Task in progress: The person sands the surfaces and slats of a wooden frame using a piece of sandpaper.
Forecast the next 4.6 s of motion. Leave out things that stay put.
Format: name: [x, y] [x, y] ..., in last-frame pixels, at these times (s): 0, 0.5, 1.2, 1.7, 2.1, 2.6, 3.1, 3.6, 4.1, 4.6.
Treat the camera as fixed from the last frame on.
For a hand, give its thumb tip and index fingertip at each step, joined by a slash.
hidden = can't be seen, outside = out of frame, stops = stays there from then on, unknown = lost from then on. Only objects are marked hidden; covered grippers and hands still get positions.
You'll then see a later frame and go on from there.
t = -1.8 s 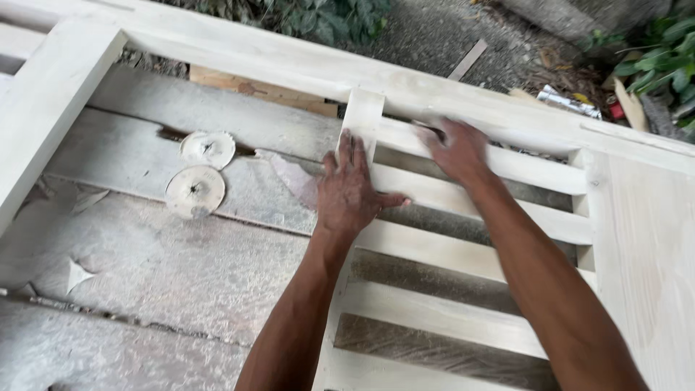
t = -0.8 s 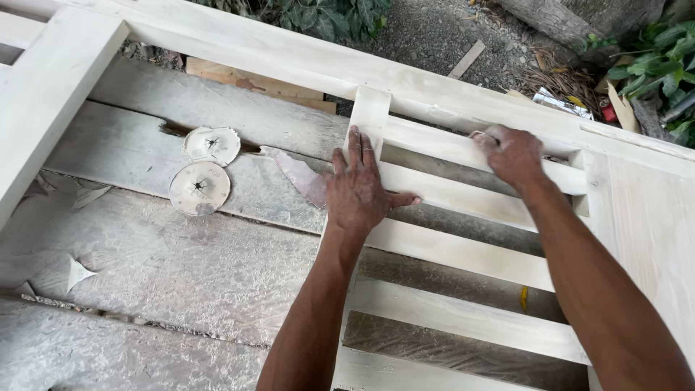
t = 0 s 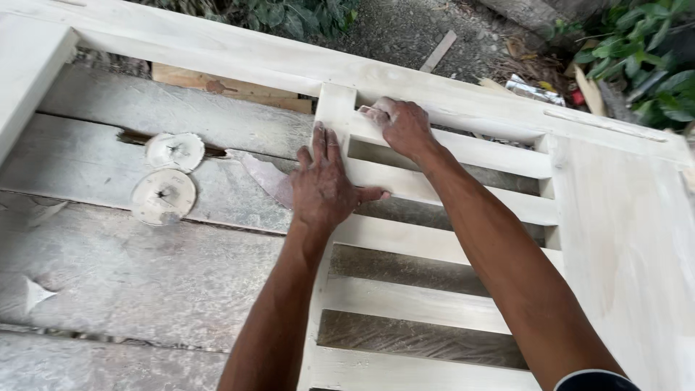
folded maroon sandpaper: [374, 113] [381, 114] [364, 108] [451, 133] [449, 130] [404, 118] [410, 113] [478, 136] [374, 114] [418, 120]
right hand: [380, 117]/[384, 115] [386, 121]/[395, 121] [371, 115]/[384, 117] [443, 124]/[450, 122] [428, 128]/[436, 121] [401, 123]/[406, 118] [387, 111]/[390, 107] [464, 133]/[471, 130] [378, 121]/[390, 114] [417, 125]/[424, 124]

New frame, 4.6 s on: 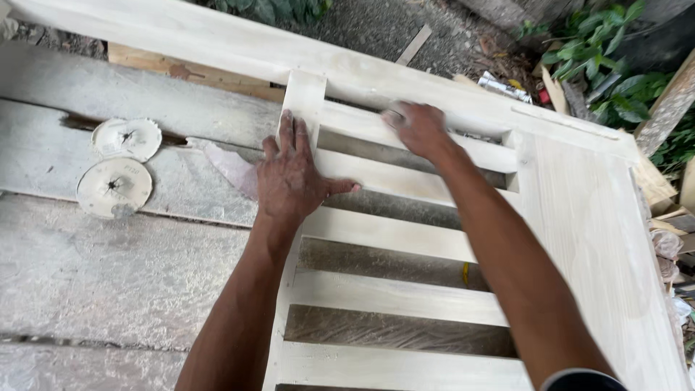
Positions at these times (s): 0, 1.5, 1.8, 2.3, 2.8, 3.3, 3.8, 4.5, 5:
folded maroon sandpaper: [393, 116] [471, 140] [347, 102] [419, 124] [486, 139] [469, 138] [381, 111] [446, 132] [377, 105]
left hand: [356, 195]/[293, 124] [353, 198]/[288, 124] [356, 200]/[290, 126] [358, 198]/[293, 127] [363, 198]/[302, 126] [357, 199]/[296, 126] [367, 196]/[307, 125] [361, 195]/[301, 123] [368, 195]/[308, 120]
right hand: [391, 122]/[399, 121] [443, 130]/[446, 128] [355, 109]/[360, 113] [410, 118]/[414, 115] [463, 132]/[467, 131] [447, 128]/[444, 123] [382, 118]/[383, 117] [434, 127]/[436, 126] [388, 116]/[390, 117]

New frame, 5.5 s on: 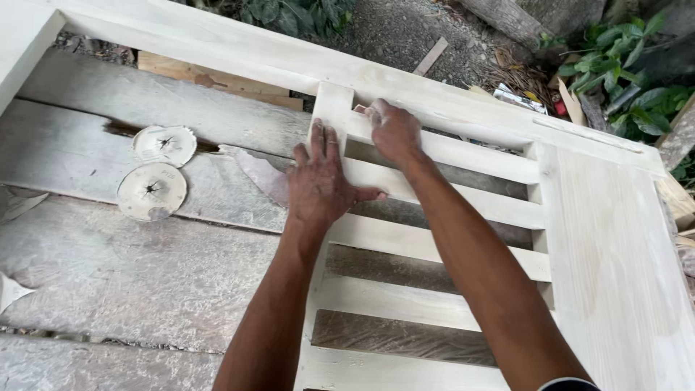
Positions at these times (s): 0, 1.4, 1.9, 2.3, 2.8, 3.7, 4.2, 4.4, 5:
folded maroon sandpaper: [367, 112] [627, 378] [602, 362] [613, 377] [519, 188] [390, 147] [358, 107] [412, 136] [403, 150]
left hand: [384, 205]/[326, 132] [503, 222]/[510, 190] [471, 211]/[461, 175] [446, 211]/[435, 171] [343, 153]/[302, 115] [332, 149]/[286, 120] [326, 151]/[281, 127] [324, 152]/[280, 127] [329, 156]/[282, 133]
right hand: [380, 119]/[386, 116] [646, 375]/[619, 385] [629, 363]/[601, 363] [627, 365]/[605, 362] [520, 191]/[523, 188] [393, 159]/[399, 140] [367, 121]/[382, 117] [409, 142]/[421, 135] [394, 156]/[413, 142]

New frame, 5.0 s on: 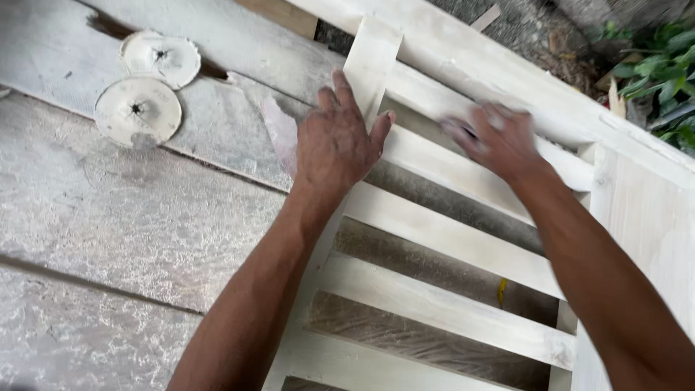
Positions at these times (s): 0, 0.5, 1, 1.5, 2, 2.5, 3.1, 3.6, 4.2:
folded maroon sandpaper: [460, 128] [505, 144] [540, 171] [549, 164] [478, 132] [463, 141] [547, 183] [454, 123] [491, 132]
left hand: [384, 120]/[329, 79] [391, 111]/[331, 75] [388, 102]/[332, 81] [395, 99]/[335, 71] [396, 104]/[333, 76] [396, 111]/[334, 76] [396, 106]/[335, 72] [390, 109]/[329, 78] [406, 103]/[342, 71]
right hand: [448, 133]/[473, 121] [490, 150]/[519, 144] [510, 160]/[536, 156] [522, 162]/[542, 145] [484, 146]/[488, 119] [496, 151]/[500, 142] [549, 184]/[561, 175] [465, 139]/[465, 127] [497, 137]/[488, 117]

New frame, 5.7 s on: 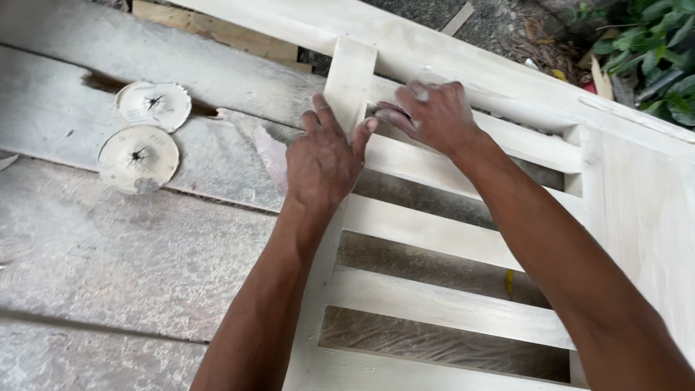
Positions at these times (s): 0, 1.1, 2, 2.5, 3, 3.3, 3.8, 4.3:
folded maroon sandpaper: [389, 112] [426, 123] [505, 151] [627, 215] [605, 302] [567, 289] [540, 224] [437, 186]
left hand: [374, 122]/[313, 95] [360, 124]/[306, 93] [369, 119]/[318, 89] [390, 149]/[360, 107] [389, 145]/[359, 107] [388, 147]/[357, 108] [377, 133]/[328, 95] [374, 119]/[317, 84]
right hand: [409, 129]/[420, 109] [446, 145]/[462, 121] [524, 154]/[500, 142] [618, 215]/[625, 212] [589, 299]/[611, 313] [567, 287]/[572, 293] [534, 225]/[547, 220] [454, 195]/[469, 176]

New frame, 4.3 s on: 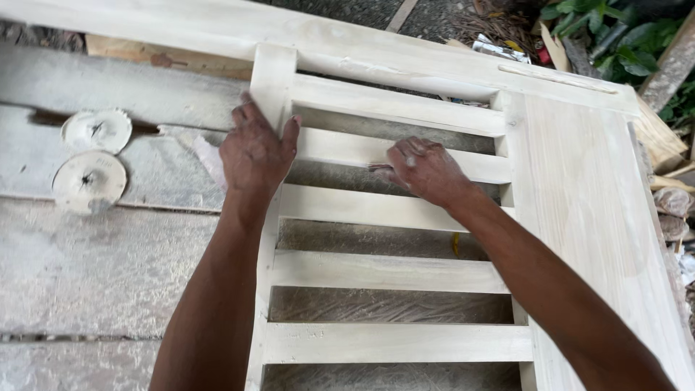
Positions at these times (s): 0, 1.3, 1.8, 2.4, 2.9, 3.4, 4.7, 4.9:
folded maroon sandpaper: [383, 168] [439, 173] [461, 181] [470, 186] [411, 164] [422, 166] [464, 176] [327, 155]
left hand: [299, 114]/[240, 88] [287, 106]/[240, 96] [293, 109]/[243, 98] [302, 100]/[252, 90] [290, 100]/[244, 93] [301, 97]/[253, 90] [300, 98]/[250, 88] [293, 98]/[239, 87]
right hand: [399, 175]/[411, 154] [430, 177]/[441, 164] [430, 165]/[427, 148] [450, 185]/[473, 177] [395, 175]/[417, 150] [401, 172]/[411, 150] [459, 180]/[475, 173] [353, 167]/[353, 147]

